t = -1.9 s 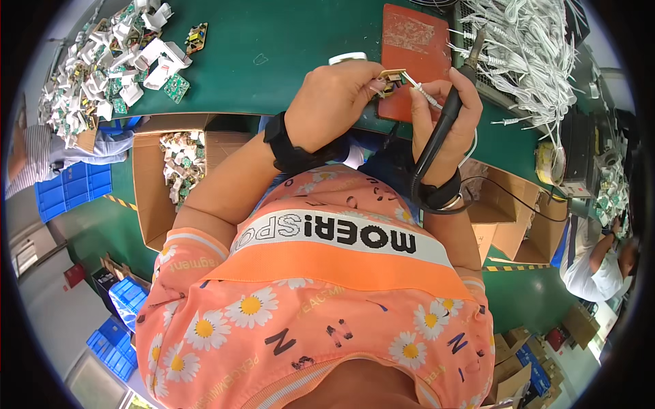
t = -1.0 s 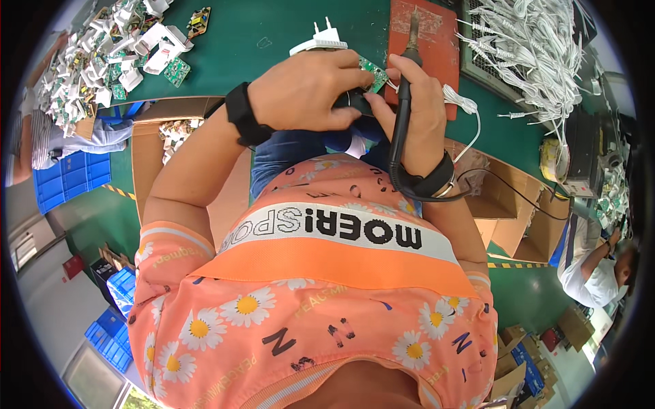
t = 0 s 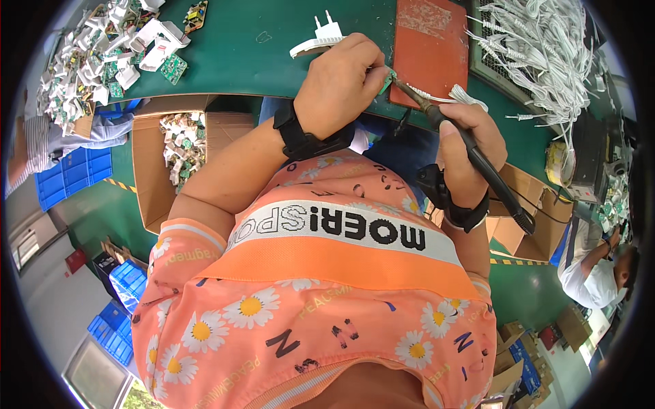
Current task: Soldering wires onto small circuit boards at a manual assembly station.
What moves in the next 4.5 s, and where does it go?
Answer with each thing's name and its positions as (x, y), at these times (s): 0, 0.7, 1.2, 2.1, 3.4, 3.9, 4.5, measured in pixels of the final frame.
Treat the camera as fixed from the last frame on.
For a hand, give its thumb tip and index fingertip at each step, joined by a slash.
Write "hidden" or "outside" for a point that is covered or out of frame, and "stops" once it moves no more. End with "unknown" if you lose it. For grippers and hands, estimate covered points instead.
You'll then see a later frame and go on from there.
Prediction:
black soldering iron: (461, 138) (464, 134) (496, 133) (450, 110) (439, 103) (568, 106) (580, 84)
circuit board with white plug: hidden hidden hidden hidden outside (352, 40) (348, 36)
left hand: (383, 70)/(377, 64) (385, 66)/(380, 61) (384, 67)/(379, 62) outside unknown
right hand: (445, 125)/(447, 109) (452, 120)/(449, 105) (490, 122)/(494, 104) (429, 101)/(439, 81) (424, 96)/(428, 80) (549, 81)/(564, 73) (557, 65)/(575, 50)

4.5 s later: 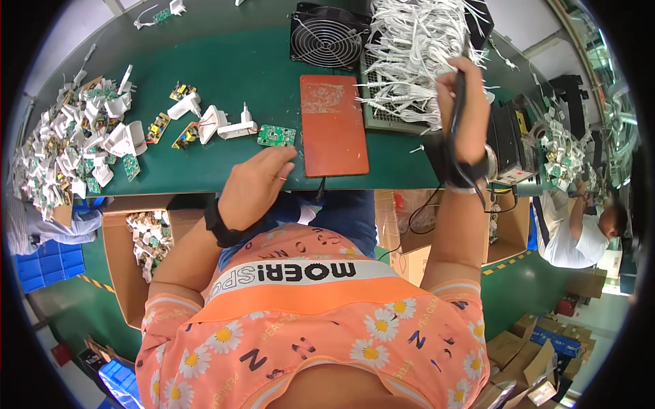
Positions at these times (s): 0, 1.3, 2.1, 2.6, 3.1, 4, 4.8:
black soldering iron: (461, 90) (362, 147) (367, 145) (368, 146) (366, 149) (351, 146) (325, 156)
circuit board with white plug: (266, 134) (289, 145) (299, 143) (300, 143) (299, 143) (294, 141) (294, 159)
bundled white cable: hidden (404, 161) (400, 156) (399, 156) (396, 158) (383, 153) (368, 161)
left hand: (286, 166)/(292, 149) (277, 162)/(290, 144) (287, 142)/(294, 133) (287, 143)/(295, 132) (290, 144)/(296, 133) (284, 159)/(297, 143) (286, 162)/(289, 152)
right hand: (436, 88)/(447, 65) (349, 146)/(348, 122) (339, 144)/(352, 119) (339, 143)/(351, 119) (334, 145)/(351, 120) (328, 147)/(334, 127) (304, 170)/(306, 139)

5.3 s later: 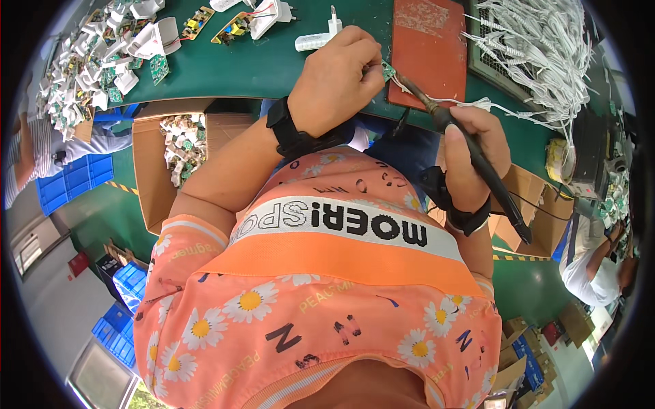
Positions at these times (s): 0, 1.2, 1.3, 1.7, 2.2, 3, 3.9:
black soldering iron: (464, 140) (457, 135) (457, 134) (529, 121) (553, 148) (489, 86) (472, 82)
circuit board with white plug: (386, 72) (388, 73) (387, 73) (356, 55) outside hidden hidden
circuit board with white plug: (251, 22) (251, 22) (251, 22) (251, 22) (251, 22) (251, 22) (305, 7)
bundled white cable: hidden hidden hidden hidden hidden (455, 63) (502, 78)
left hand: (376, 66)/(373, 62) (384, 66)/(380, 59) (384, 65)/(380, 58) (419, 100)/(412, 94) unknown
right hand: (444, 128)/(453, 111) (440, 120)/(443, 107) (444, 120)/(446, 107) (518, 116)/(533, 105) (549, 147)/(561, 132) (469, 74)/(490, 50) (439, 75)/(463, 44)

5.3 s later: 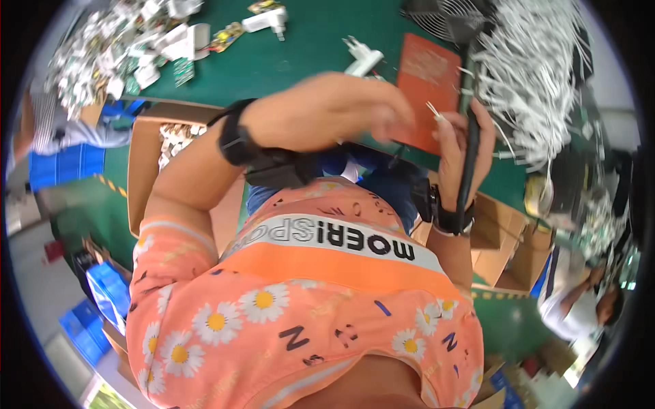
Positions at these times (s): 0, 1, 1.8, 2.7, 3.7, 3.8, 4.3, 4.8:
black soldering iron: (473, 128) (476, 129) (484, 128) (483, 127) (425, 123) (423, 124) (410, 122) (452, 168)
circuit board with white plug: (363, 63) (413, 104) (419, 101) (420, 99) (377, 105) (376, 105) (387, 116) (389, 112)
bundled white cable: (442, 120) (442, 117) (455, 126) (454, 124) (459, 161) (458, 162) (459, 160) (417, 134)
left hand: (386, 144)/(404, 145) (400, 105)/(405, 95) (407, 102)/(410, 93) (407, 96)/(415, 87) (356, 124)/(363, 112) (352, 123)/(365, 109) (375, 131)/(384, 114) (381, 109)/(380, 105)
right hand: (445, 122)/(472, 102) (444, 118)/(476, 98) (443, 115)/(487, 97) (439, 113)/(486, 99) (398, 133)/(413, 102) (392, 133)/(411, 100) (381, 131)/(400, 96) (435, 157)/(447, 138)

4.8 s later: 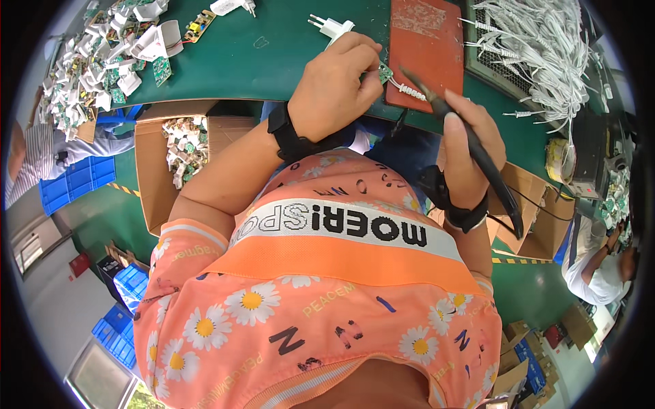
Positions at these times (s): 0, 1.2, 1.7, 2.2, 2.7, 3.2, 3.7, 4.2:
black soldering iron: (463, 131) (452, 134) (507, 122) (546, 142) (542, 131) (455, 91) (441, 80) (447, 103)
circuit board with white plug: (382, 73) (348, 40) (345, 36) outside hidden hidden hidden hidden
bundled white cable: (418, 94) (418, 94) (468, 118) outside hidden hidden hidden hidden
circuit board with white plug: (233, 5) (233, 5) (233, 5) (233, 5) (233, 5) (233, 5) outside (279, 10)
bundled white cable: hidden hidden hidden hidden hidden (497, 114) (484, 104) (489, 108)
left hand: (374, 70)/(372, 66) (384, 67)/(383, 59) (390, 68)/(388, 62) outside (460, 18)/(460, 14) (416, 80)/(422, 63) outside (363, 44)/(357, 38)
right hand: (442, 119)/(453, 96) (439, 122)/(442, 109) (494, 116)/(507, 103) (543, 140)/(555, 128) (533, 131)/(542, 109) (444, 79)/(450, 47) (424, 81)/(432, 49) (419, 92)/(432, 59)

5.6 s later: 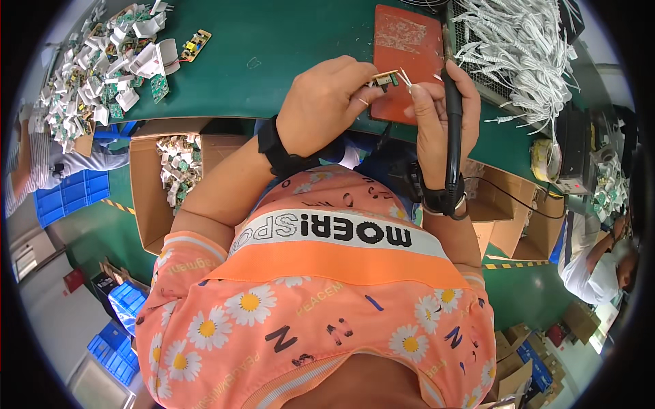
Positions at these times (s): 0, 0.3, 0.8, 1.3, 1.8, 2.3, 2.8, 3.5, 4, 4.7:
black soldering iron: (451, 97) (449, 95) (444, 94) (406, 97) (393, 98) (439, 151) (441, 153) (444, 153) (427, 150) (509, 137)
circuit board with white plug: (383, 81) (382, 82) (387, 80) (349, 85) (361, 100) (366, 95) (368, 95) (367, 93) (372, 97) hidden
bundled white cable: (411, 89) (428, 104) (427, 104) (457, 137) (449, 132) (425, 117) (425, 117) (425, 117) (425, 117) (412, 87)
left hand: (376, 91)/(376, 76) (375, 93)/(375, 77) (372, 100)/(377, 82) (340, 113)/(350, 94) (364, 106)/(365, 90) (355, 93)/(356, 90) (358, 91)/(356, 88) (359, 86)/(354, 83) (369, 86)/(363, 79) (376, 42)/(371, 40)
right hand: (412, 91)/(443, 62) (407, 93)/(441, 62) (400, 90)/(436, 61) (376, 111)/(390, 74) (368, 113)/(377, 75) (427, 142)/(429, 121) (427, 145)/(429, 130) (428, 142)/(435, 130) (415, 142)/(420, 128) (500, 127)/(512, 104)

